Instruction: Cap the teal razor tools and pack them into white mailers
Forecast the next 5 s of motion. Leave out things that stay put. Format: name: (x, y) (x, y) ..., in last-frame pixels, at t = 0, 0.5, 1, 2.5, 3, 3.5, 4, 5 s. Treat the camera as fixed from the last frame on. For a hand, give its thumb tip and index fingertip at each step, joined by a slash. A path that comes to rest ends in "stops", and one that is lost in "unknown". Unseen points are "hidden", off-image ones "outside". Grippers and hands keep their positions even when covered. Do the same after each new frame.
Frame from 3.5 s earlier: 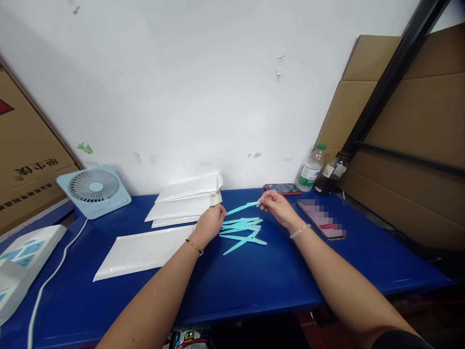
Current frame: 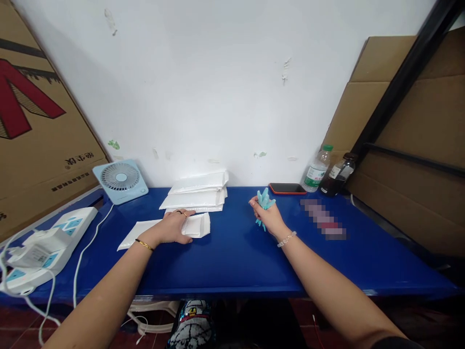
white bubble mailer: (166, 232) (216, 224) (218, 214) (219, 225) (219, 226) (244, 198) (236, 222) (250, 190)
bunch of teal razors: (262, 207) (269, 202) (255, 191) hidden hidden hidden hidden hidden
left hand: (191, 241)/(197, 213) (239, 228)/(237, 213) (246, 208)/(240, 195) (235, 240)/(233, 209) (237, 239)/(235, 206) (235, 220)/(236, 212) (227, 222)/(236, 221) (227, 204)/(238, 212)
right hand: (252, 200)/(252, 204) (274, 187)/(267, 200) (247, 188)/(246, 179) (254, 203)/(246, 200) (251, 216)/(255, 220) (252, 161)/(251, 164) (264, 208)/(256, 193) (267, 183)/(270, 182)

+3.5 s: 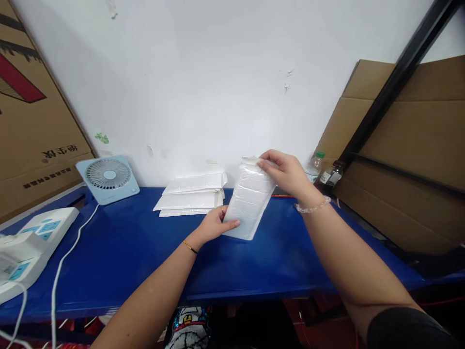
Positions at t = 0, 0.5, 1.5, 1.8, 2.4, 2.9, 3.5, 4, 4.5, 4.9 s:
white bubble mailer: (249, 200) (241, 225) (246, 192) stops
white bubble mailer: (189, 201) (189, 201) (189, 201) (189, 201) (216, 208) (227, 211) (231, 193) (215, 183) (189, 213) (196, 210)
bunch of teal razors: hidden hidden hidden hidden hidden hidden (257, 221) (250, 215) (243, 222) (240, 224)
left hand: (240, 222)/(239, 214) (232, 224)/(239, 223) (229, 205)/(239, 214) (232, 213)/(234, 212) (200, 197)/(207, 196) (199, 197)/(195, 200) (212, 169)/(209, 170) (185, 160)/(181, 160) (157, 209)/(144, 201) (217, 221)/(216, 208)
right hand: (261, 163)/(259, 167) (271, 210)/(263, 195) (264, 185)/(266, 185) (239, 196)/(234, 191) (246, 210)/(246, 213) (256, 211)/(258, 209) (257, 228)/(249, 208) (251, 220)/(252, 221) (250, 227)/(246, 220) (249, 229)/(241, 221)

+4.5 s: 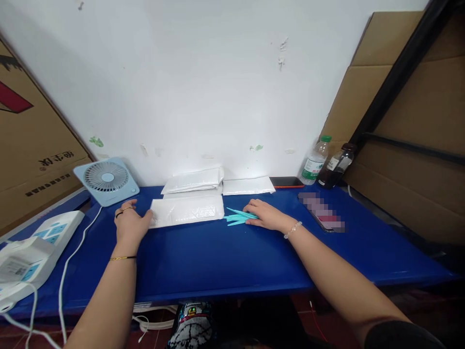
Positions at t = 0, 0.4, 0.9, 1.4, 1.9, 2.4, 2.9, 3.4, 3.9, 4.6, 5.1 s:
bunch of teal razors: (241, 217) (237, 220) (238, 215) (254, 216) (248, 221) stops
left hand: (153, 209)/(140, 201) (213, 218)/(212, 204) (209, 212)/(208, 198) (243, 222)/(244, 216) (238, 210)/(238, 210) (235, 206)/(237, 207) (236, 205)/(236, 207) (235, 204)/(235, 205) (238, 206)/(236, 209) (238, 205)/(238, 206) (242, 210)/(241, 213)
right hand: (247, 223)/(244, 216) (245, 226)/(238, 217) (247, 222)/(240, 208) (273, 217)/(272, 215) (263, 213)/(264, 214) (256, 205)/(256, 204) (256, 204)/(256, 205) (259, 203)/(262, 204) (256, 208)/(254, 207) (264, 201)/(262, 202) (260, 208)/(259, 210)

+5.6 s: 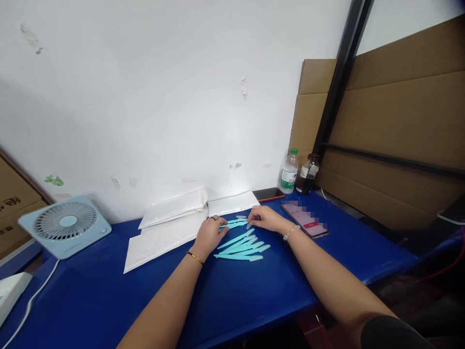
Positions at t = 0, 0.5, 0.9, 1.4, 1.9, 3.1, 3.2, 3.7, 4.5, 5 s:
teal razor tool: hidden hidden hidden hidden hidden hidden hidden (250, 257) (250, 258) (240, 235)
left hand: (227, 229)/(227, 227) (231, 234)/(230, 238) (223, 230)/(224, 233) (232, 242)/(231, 243) (226, 233)/(225, 236) (227, 230)/(226, 227) (232, 236)/(231, 233) (237, 246)/(236, 245) (242, 253)/(239, 248) (235, 238)/(234, 241)
right hand: (251, 225)/(250, 225) (249, 229)/(248, 231) (254, 222)/(254, 222) (249, 239)/(251, 237) (254, 226)/(256, 227) (253, 223)/(253, 224) (254, 229)/(254, 229) (255, 241)/(254, 242) (269, 259)/(265, 249) (256, 236)/(254, 238)

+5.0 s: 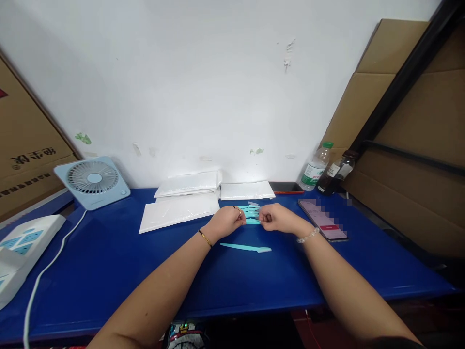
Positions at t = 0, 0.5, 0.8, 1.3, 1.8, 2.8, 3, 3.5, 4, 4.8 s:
teal razor tool: (247, 247) (247, 247) (248, 248) (246, 221) (242, 210) (246, 237) (245, 243) stops
teal razor tool: (251, 221) (242, 207) (246, 216) (246, 216) (246, 216) (246, 216) (246, 217) (247, 214) (248, 226) (248, 224)
left hand: (244, 223)/(243, 225) (237, 211)/(236, 214) (248, 249)/(248, 240) (241, 223)/(241, 227) (235, 213)/(235, 215) (241, 235)/(241, 237) (243, 219)/(248, 221) (248, 214)/(246, 216) (238, 225)/(237, 230) (238, 223)/(239, 228)
right hand: (267, 226)/(265, 227) (269, 214)/(267, 215) (267, 217)/(266, 217) (259, 224)/(259, 226) (262, 207)/(260, 206) (262, 213)/(262, 215) (272, 218)/(269, 217) (265, 212)/(266, 209) (260, 226)/(259, 224) (258, 226)/(259, 227)

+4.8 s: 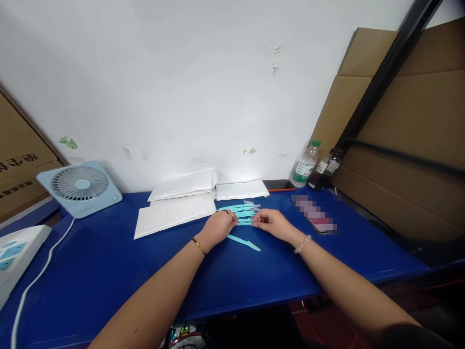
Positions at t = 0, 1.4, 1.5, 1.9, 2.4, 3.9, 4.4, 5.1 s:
left hand: (234, 222)/(235, 227) (232, 223)/(230, 225) (235, 224)/(232, 226) (231, 216)/(233, 212) (229, 217)/(229, 218) stops
right hand: (253, 224)/(254, 225) (256, 220)/(256, 225) (256, 220)/(256, 224) (268, 212)/(266, 214) (262, 216)/(263, 218) (266, 212)/(267, 212) (264, 218)/(262, 218) (256, 218)/(255, 219)

